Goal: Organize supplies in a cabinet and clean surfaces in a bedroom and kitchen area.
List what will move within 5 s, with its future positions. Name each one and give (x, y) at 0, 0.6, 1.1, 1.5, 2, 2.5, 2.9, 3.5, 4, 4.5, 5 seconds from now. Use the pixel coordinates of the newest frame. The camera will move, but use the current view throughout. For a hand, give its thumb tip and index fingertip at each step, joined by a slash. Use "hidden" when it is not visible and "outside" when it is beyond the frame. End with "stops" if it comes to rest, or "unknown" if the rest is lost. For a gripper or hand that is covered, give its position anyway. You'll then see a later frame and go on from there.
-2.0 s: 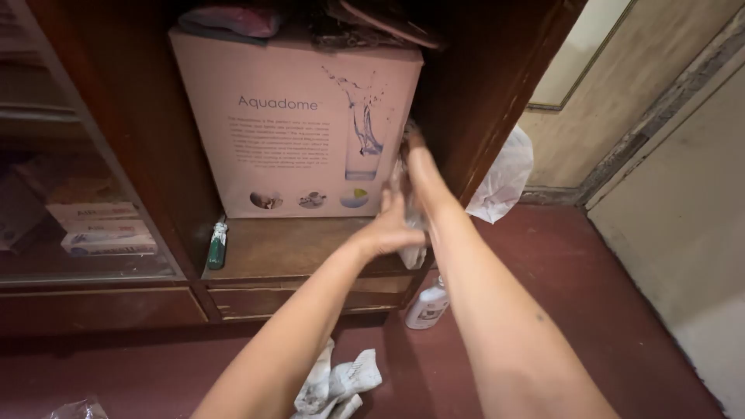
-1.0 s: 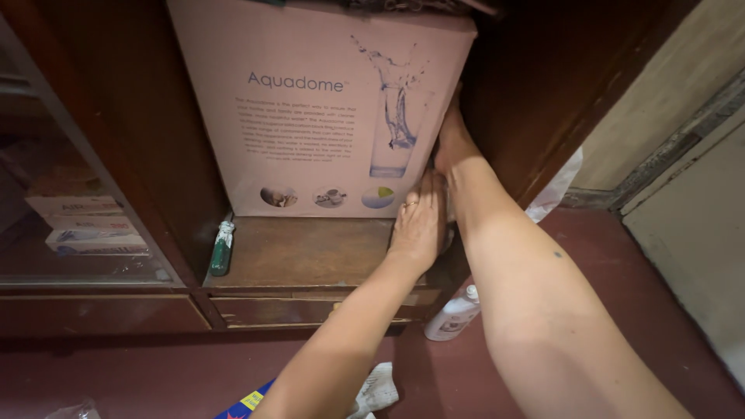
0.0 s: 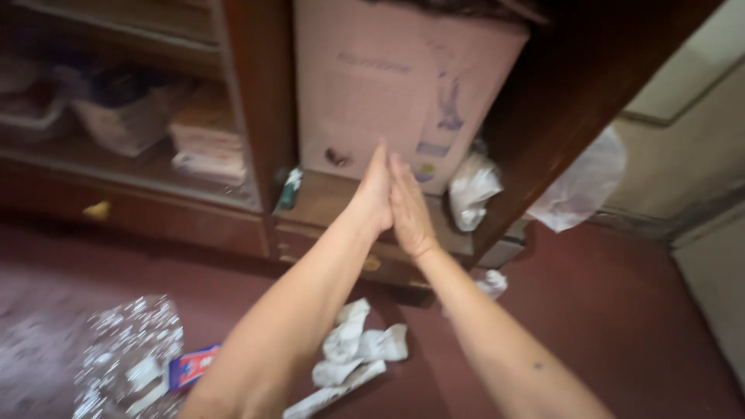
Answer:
blue and red incense box: (204, 364) (204, 364) (224, 344) (196, 345) (202, 335) (218, 361) (354, 335) (567, 238) hidden (164, 355) (202, 364)
left hand: (382, 145)/(405, 157) (250, 270)/(247, 267) (236, 371)/(237, 326) (211, 372)/(219, 333) (225, 331)/(238, 322) (185, 252)/(206, 223) (277, 226)/(295, 177) (460, 240)/(472, 171) (230, 209)/(260, 157) (161, 317)/(186, 295) (210, 342)/(210, 321)
right hand: (391, 191)/(393, 159) (257, 294)/(253, 289) (284, 315)/(279, 304) (296, 316)/(289, 306) (319, 300)/(311, 294) (384, 232)/(372, 219) (450, 141)/(442, 125) (494, 129)/(463, 148) (401, 134)/(416, 153) (282, 281)/(280, 273) (323, 339)/(310, 312)

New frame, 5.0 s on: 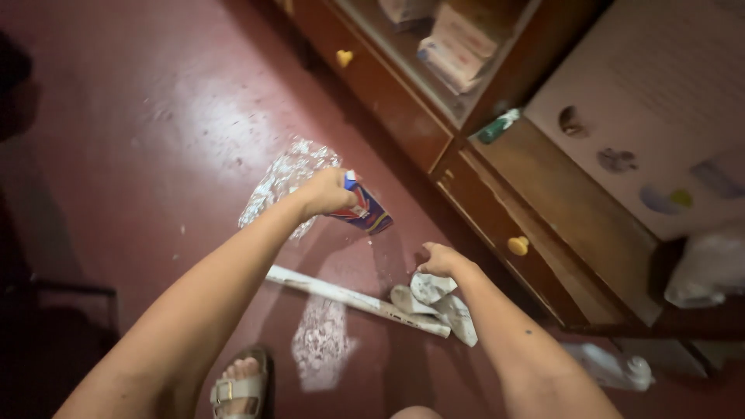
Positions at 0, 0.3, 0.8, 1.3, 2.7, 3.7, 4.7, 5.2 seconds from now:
blue and red incense box: (363, 206) (369, 216) (361, 225) (357, 203) (299, 200) (336, 214) (272, 135) (260, 150)
dirty white rag: (433, 303) (431, 288) (422, 288) (344, 227) (383, 254) (346, 193) (343, 233) (357, 237)
left hand: (355, 202)/(362, 188) (361, 215)/(368, 197) (348, 230)/(359, 217) (339, 215)/(341, 211) (215, 129)/(273, 131) (337, 209)/(318, 177) (271, 146)/(272, 150) (285, 168)/(266, 144)
right hand: (420, 271)/(424, 243) (408, 277)/(440, 255) (432, 256)/(441, 257) (317, 209)/(331, 188) (383, 225)/(377, 228) (339, 191)/(368, 158) (334, 219)/(343, 190) (372, 208)/(364, 206)

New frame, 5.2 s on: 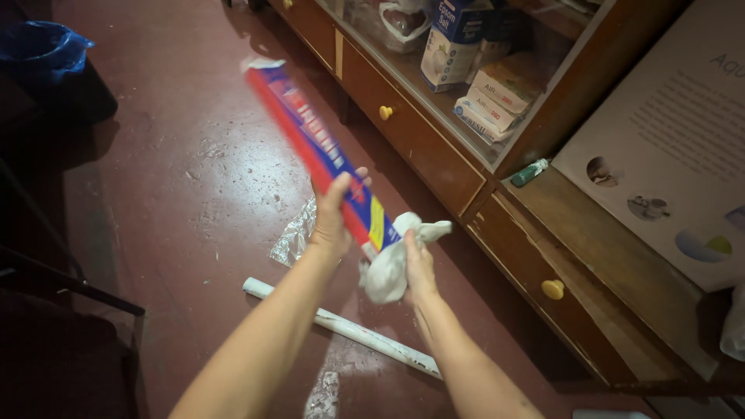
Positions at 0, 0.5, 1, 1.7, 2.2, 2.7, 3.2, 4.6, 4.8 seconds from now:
blue and red incense box: (326, 163) (340, 185) (365, 196) (366, 181) (375, 209) (406, 259) (393, 193) (480, 204) (439, 251)
dirty white rag: (393, 258) (390, 208) (358, 272) (368, 233) (392, 225) (388, 188) (410, 257) outside outside
left hand: (347, 178)/(329, 161) (317, 177)/(347, 176) (338, 190)/(369, 203) (343, 187)/(376, 188) (379, 196)/(375, 192) (395, 226)/(413, 227) (391, 180)/(398, 185) (475, 210)/(470, 196) (431, 238)/(428, 232)
right hand: (410, 230)/(401, 231) (402, 182)/(405, 174) (354, 262)/(366, 217) (361, 207)/(389, 173) (392, 212)/(404, 190) (407, 181)/(408, 156) (401, 266)/(418, 232) outside outside/(509, 403)

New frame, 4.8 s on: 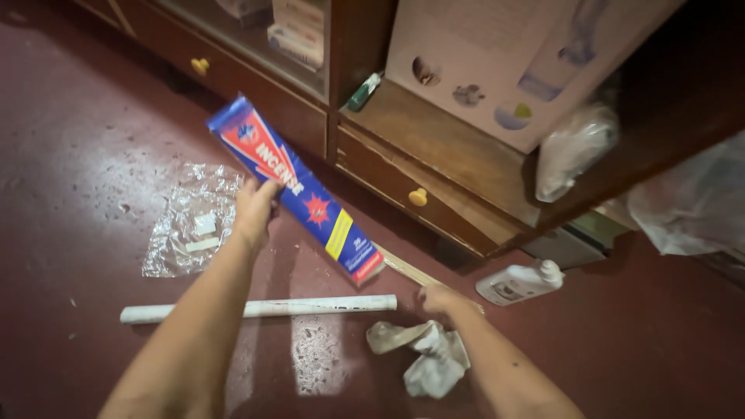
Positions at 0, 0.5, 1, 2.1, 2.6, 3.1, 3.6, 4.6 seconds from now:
blue and red incense box: (297, 192) (316, 265) (285, 257) (232, 220) (214, 217) (215, 211) (205, 219) (164, 228)
bundle of incense sticks: (421, 278) (422, 282) (407, 286) (321, 213) (311, 210) (308, 199) (317, 174) (339, 216)
left hand: (281, 181)/(279, 176) (295, 250)/(294, 252) (251, 238)/(259, 239) (141, 178)/(131, 191) (119, 196)/(101, 205) (124, 198)/(107, 206) (85, 221)/(76, 228) (39, 256)/(46, 265)
right hand: (432, 309)/(417, 300) (414, 292)/(416, 274) (408, 292)/(406, 282) (314, 228)/(313, 214) (301, 215)/(299, 200) (299, 206)/(300, 191) (312, 184)/(310, 164) (323, 219)/(332, 213)

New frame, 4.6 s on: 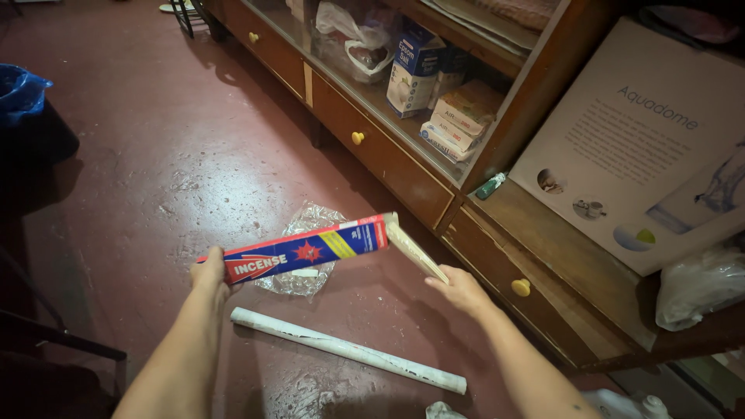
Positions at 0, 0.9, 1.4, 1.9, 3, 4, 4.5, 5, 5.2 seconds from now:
blue and red incense box: (297, 251) (347, 261) (394, 269) (391, 271) (393, 278) stops
bundle of incense sticks: (448, 282) (436, 226) (439, 225) (440, 234) (474, 182) (461, 140) (461, 142) (467, 140) (474, 143)
left hand: (221, 248)/(218, 256) (277, 275)/(287, 285) (379, 250)/(384, 247) (406, 231)/(398, 238) (402, 227)/(413, 227) (403, 233)/(415, 233) (407, 252)/(415, 240) (411, 243)/(411, 234) (411, 243)/(412, 234)
right hand: (426, 280)/(432, 277) (413, 226)/(418, 216) (421, 234)/(431, 224) (418, 230)/(422, 233) (454, 170)/(451, 183) (439, 134)/(429, 148) (439, 133)/(431, 143) (446, 130)/(438, 143) (454, 130)/(445, 142)

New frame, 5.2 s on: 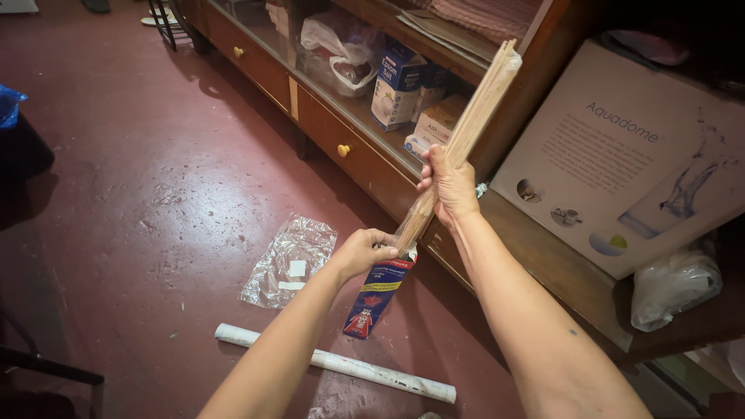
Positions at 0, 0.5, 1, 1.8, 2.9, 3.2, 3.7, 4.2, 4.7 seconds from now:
bundle of incense sticks: (454, 157) (451, 152) (452, 153) (453, 160) (429, 190) (411, 213) (410, 212) (399, 233) hidden
left hand: (397, 254)/(398, 245) (395, 253)/(405, 238) (394, 256)/(407, 236) (395, 259)/(406, 244) (395, 247)/(399, 236) (407, 251)/(405, 227) (402, 245)/(402, 230) (402, 251)/(398, 234) (380, 253)/(367, 215)
right hand: (435, 145)/(427, 156) (427, 146)/(419, 158) (430, 143)/(422, 156) (431, 151)/(425, 163) (403, 195)/(400, 197) (391, 216)/(394, 215) (415, 142)/(415, 126) (398, 214)/(401, 208) (379, 253)/(380, 226)

